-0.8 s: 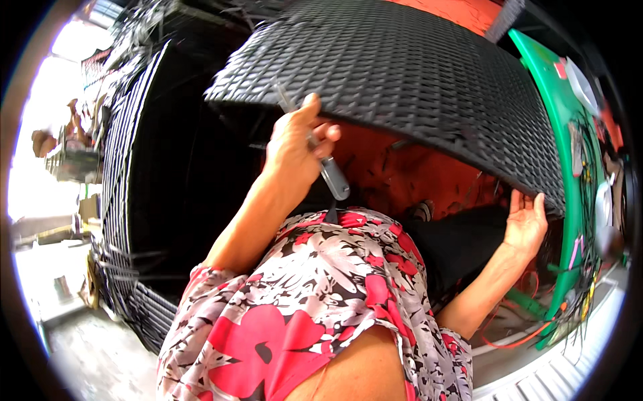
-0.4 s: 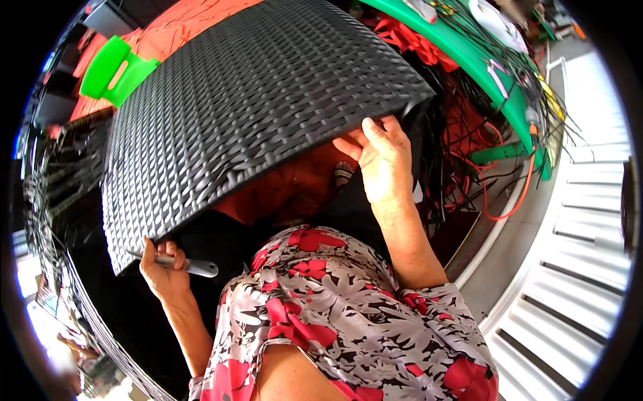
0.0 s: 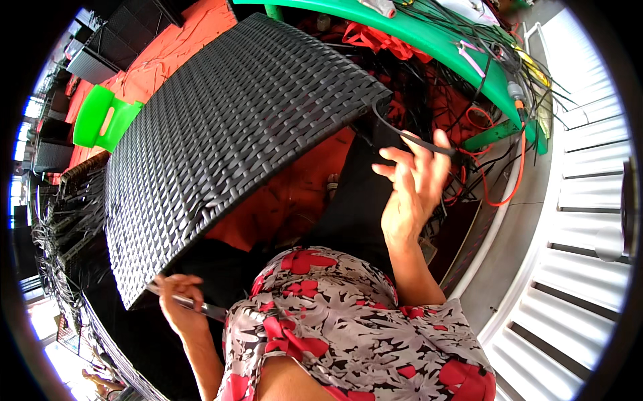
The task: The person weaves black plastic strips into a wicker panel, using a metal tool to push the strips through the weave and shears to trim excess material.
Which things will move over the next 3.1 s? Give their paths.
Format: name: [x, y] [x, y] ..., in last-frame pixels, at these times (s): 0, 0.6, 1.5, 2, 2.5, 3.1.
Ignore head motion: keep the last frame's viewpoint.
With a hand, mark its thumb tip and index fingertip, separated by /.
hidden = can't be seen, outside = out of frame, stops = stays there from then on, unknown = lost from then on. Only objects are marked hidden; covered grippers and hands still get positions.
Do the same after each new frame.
metal weaving tool with grey handle: [187, 303] [293, 188] [260, 235] [337, 238] [304, 220] [273, 194]
long black plastic strip: [422, 143] [331, 204] [470, 270] [285, 223] [264, 235] [245, 226]
left hand: [161, 276]/[182, 277] [316, 161]/[328, 181] [272, 241]/[269, 246] [325, 252]/[326, 244] [299, 238]/[300, 231] [283, 209]/[282, 203]
right hand: [406, 164]/[434, 133] [330, 283]/[326, 242] [496, 141]/[478, 116] [353, 238]/[342, 222] [340, 219]/[334, 210] [287, 206]/[291, 204]

